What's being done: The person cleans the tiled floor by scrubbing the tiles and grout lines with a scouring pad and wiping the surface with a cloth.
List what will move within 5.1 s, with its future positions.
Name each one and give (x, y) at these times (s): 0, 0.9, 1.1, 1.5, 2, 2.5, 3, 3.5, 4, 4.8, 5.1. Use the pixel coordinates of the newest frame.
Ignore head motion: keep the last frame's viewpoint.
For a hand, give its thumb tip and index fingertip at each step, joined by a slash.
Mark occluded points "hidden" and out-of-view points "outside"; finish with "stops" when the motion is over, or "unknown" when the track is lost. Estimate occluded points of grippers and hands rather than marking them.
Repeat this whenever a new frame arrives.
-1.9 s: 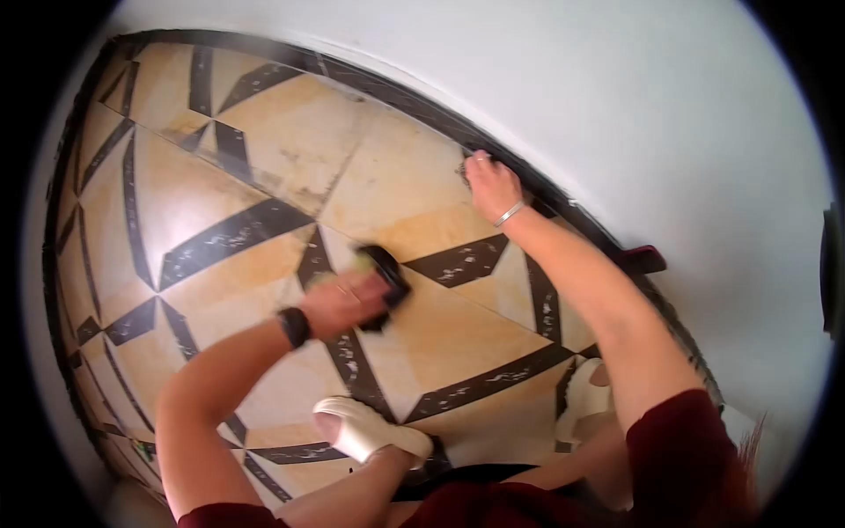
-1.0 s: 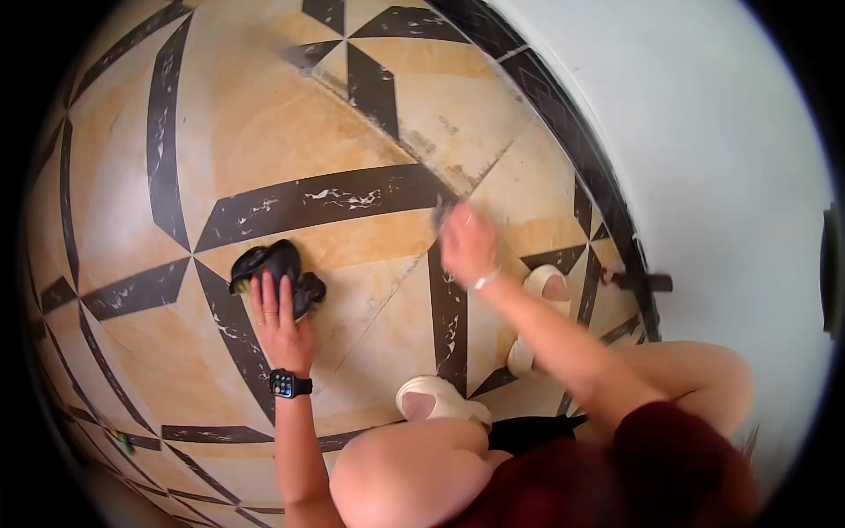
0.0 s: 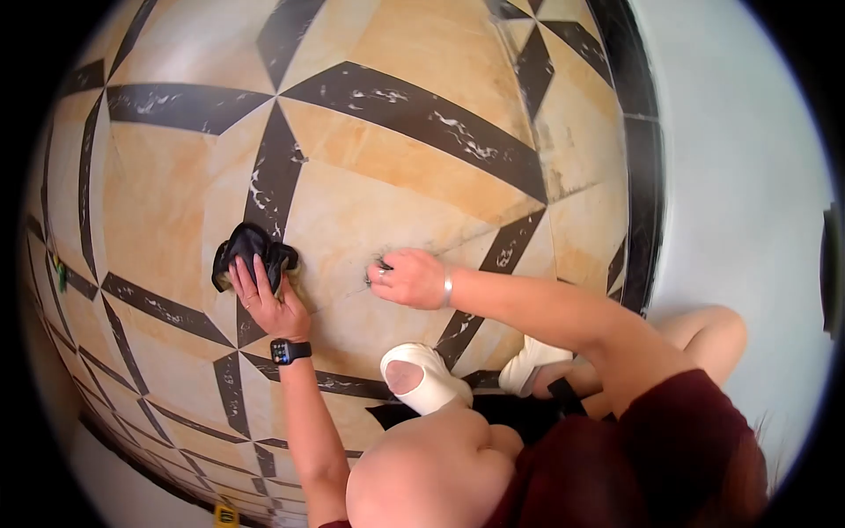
green and black cloth: (253, 259) (230, 309) (228, 358) (226, 360) (473, 187) (241, 120) (438, 194) (423, 110) stops
steel wool scouring pad: (378, 271) (295, 312) (423, 250) (244, 324) (547, 188) (510, 203) (512, 102) (528, 141) (528, 123) (523, 75) (532, 92)
left hand: (278, 272)/(255, 252) (253, 319)/(230, 304) (247, 355)/(223, 351) (246, 354)/(222, 352) (465, 230)/(483, 200) (270, 132)/(247, 109) (429, 240)/(457, 204) (432, 157)/(448, 112) stops
right hand: (400, 282)/(390, 278) (327, 316)/(313, 318) (442, 257)/(416, 253) (259, 331)/(254, 332) (540, 184)/(551, 180) (508, 210)/(517, 195) (520, 114)/(515, 92) (526, 145)/(515, 126) (544, 138)/(532, 131) (529, 87)/(521, 78) (538, 105)/(533, 93)

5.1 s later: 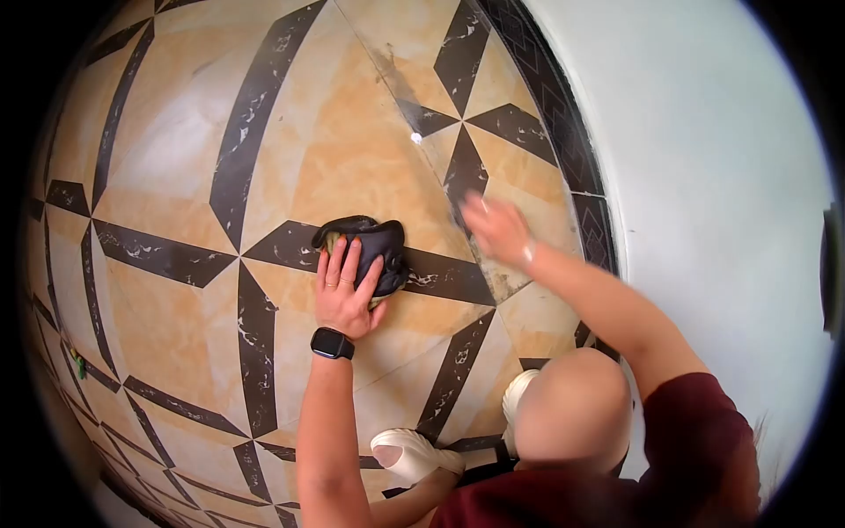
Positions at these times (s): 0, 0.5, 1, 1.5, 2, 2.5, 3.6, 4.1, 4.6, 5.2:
green and black cloth: (362, 255) (363, 254) (364, 254) (364, 254) (367, 255) (368, 252) (506, 298) (384, 363) (425, 359) (282, 387)
steel wool scouring pad: (463, 211) (472, 223) (501, 276) (514, 188) (498, 299) (495, 285) (557, 323) (550, 325) (501, 328) (541, 334)
left hand: (379, 294)/(379, 258) (378, 293)/(380, 257) (377, 290)/(378, 255) (378, 293)/(380, 259) (379, 288)/(383, 256) (375, 288)/(380, 257) (498, 328)/(521, 305) (355, 357)/(367, 346) (457, 374)/(420, 339) (298, 376)/(259, 368)
right hand: (472, 221)/(464, 213) (485, 235)/(477, 228) (511, 272)/(506, 270) (518, 217)/(520, 215) (516, 296)/(515, 295) (505, 292)/(498, 287) (553, 322)/(561, 313) (555, 315)/(552, 314) (494, 328)/(496, 319) (537, 332)/(538, 326)

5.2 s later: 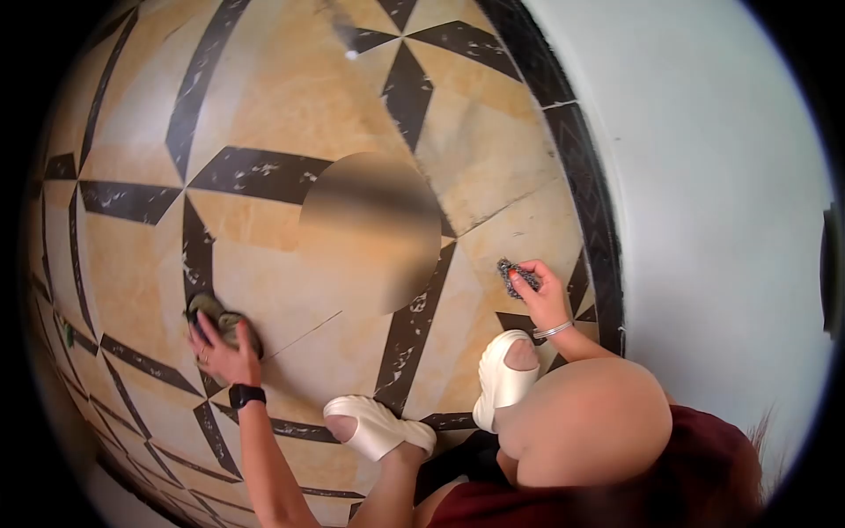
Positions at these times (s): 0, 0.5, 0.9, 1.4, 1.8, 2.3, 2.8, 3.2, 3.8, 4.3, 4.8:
green and black cloth: (222, 333) (478, 238) (335, 296) (335, 295) (336, 288) (336, 290) (336, 288) (337, 288) (337, 287) (334, 286) (343, 218)
steel wool scouring pad: (518, 277) (566, 249) (483, 218) (518, 207) (496, 221) (500, 200) (507, 197) (517, 188) (449, 219) (437, 198) (322, 49)
left hand: (240, 322)/(200, 310) (509, 274)/(514, 230) (361, 329)/(362, 290) (360, 322)/(360, 285) (370, 311)/(361, 277) (367, 310)/(361, 277) (367, 309)/(362, 276) (369, 309)/(362, 276) (364, 308)/(361, 276) (366, 306)/(361, 274) (389, 234)/(362, 191)
right hand: (512, 274)/(514, 268) (559, 243)/(561, 241) (493, 224)/(488, 215) (513, 216)/(512, 210) (499, 204)/(491, 208) (502, 216)/(518, 188) (495, 213)/(508, 185) (511, 200)/(520, 177) (465, 229)/(459, 221) (444, 212)/(434, 203) (335, 59)/(329, 53)

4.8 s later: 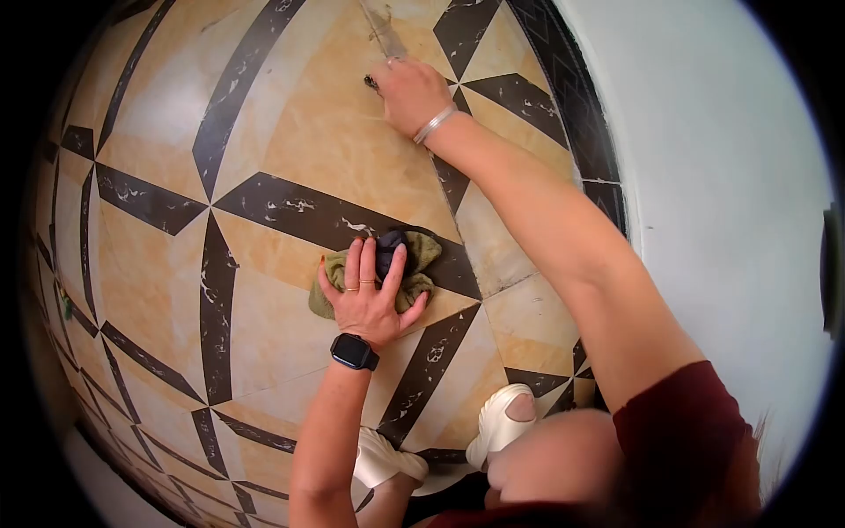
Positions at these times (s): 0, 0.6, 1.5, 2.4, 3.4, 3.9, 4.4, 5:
green and black cloth: (376, 271) (374, 268) (373, 265) (387, 275) (547, 240) (392, 271) (388, 278) (385, 278)
steel wool scouring pad: (374, 82) (405, 102) outside (514, 223) (584, 349) (507, 284) (551, 274) (452, 282)
left hand: (419, 291)/(399, 247) (418, 285)/(397, 246) (417, 283)/(396, 245) (412, 332)/(414, 277) (551, 260)/(573, 237) (408, 309)/(415, 270) (406, 314)/(416, 277) (401, 319)/(416, 282)
right hand: (386, 96)/(381, 88) (412, 108)/(400, 95) outside (515, 240)/(513, 232) (587, 345)/(586, 339) (509, 295)/(508, 285) (552, 277)/(552, 270) (465, 301)/(461, 289)

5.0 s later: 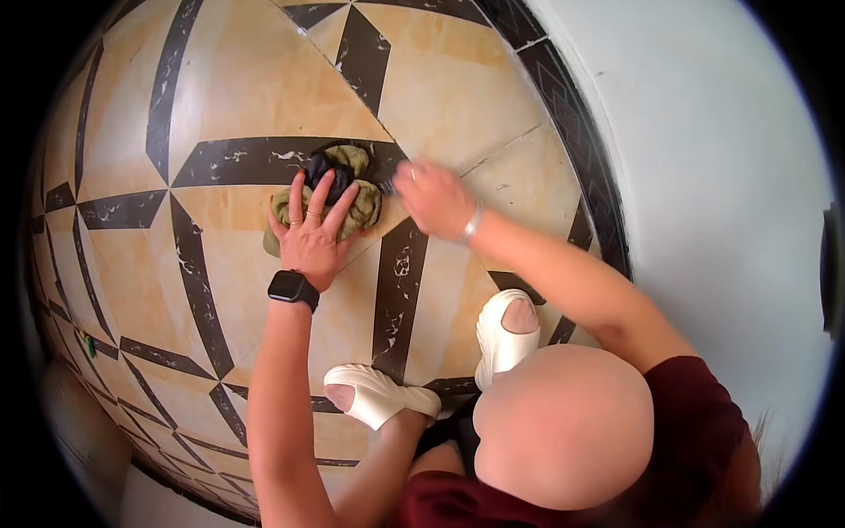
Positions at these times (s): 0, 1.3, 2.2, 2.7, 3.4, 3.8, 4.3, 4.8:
green and black cloth: (323, 197) (363, 166) (421, 291) (420, 288) (437, 283) (534, 185) (382, 166) (349, 4)
steel wool scouring pad: (392, 183) (488, 196) (488, 160) (486, 191) (554, 177) (589, 247) (567, 253) (535, 242)
left hand: (353, 236)/(354, 192) (381, 203)/(392, 160) (420, 325)/(452, 304) (420, 320)/(454, 301) (436, 314)/(468, 295) (541, 210)/(560, 198) (396, 210)/(420, 174) (369, 23)/(385, 3)
right hand: (412, 200)/(403, 188) (498, 221)/(496, 215) (503, 192)/(497, 180) (500, 200)/(495, 191) (555, 190)/(558, 177) (582, 245)/(592, 235) (564, 251)/(571, 242) (533, 240)/(539, 230)

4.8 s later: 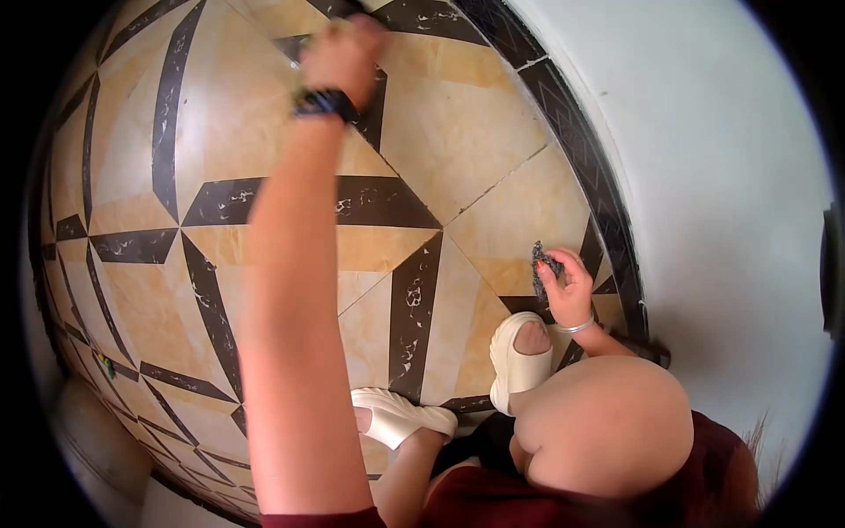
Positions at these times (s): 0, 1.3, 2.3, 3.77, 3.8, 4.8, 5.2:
green and black cloth: (339, 33) (387, 188) (141, 106) (124, 161) (125, 161) (120, 167) (118, 166)
steel wool scouring pad: (544, 268) (450, 138) (284, 49) (119, 110) (115, 116) (105, 94) (122, 84)
left hand: (363, 52)/(377, 29) (378, 227)/(412, 206) (136, 139)/(148, 111) (134, 178)/(124, 155) stops
right hand: (542, 266)/(548, 255) (475, 157)/(452, 141) (290, 53)/(275, 45) (134, 92)/(126, 96) (128, 102)/(119, 107) (100, 86)/(106, 86) (128, 68)/(120, 82)

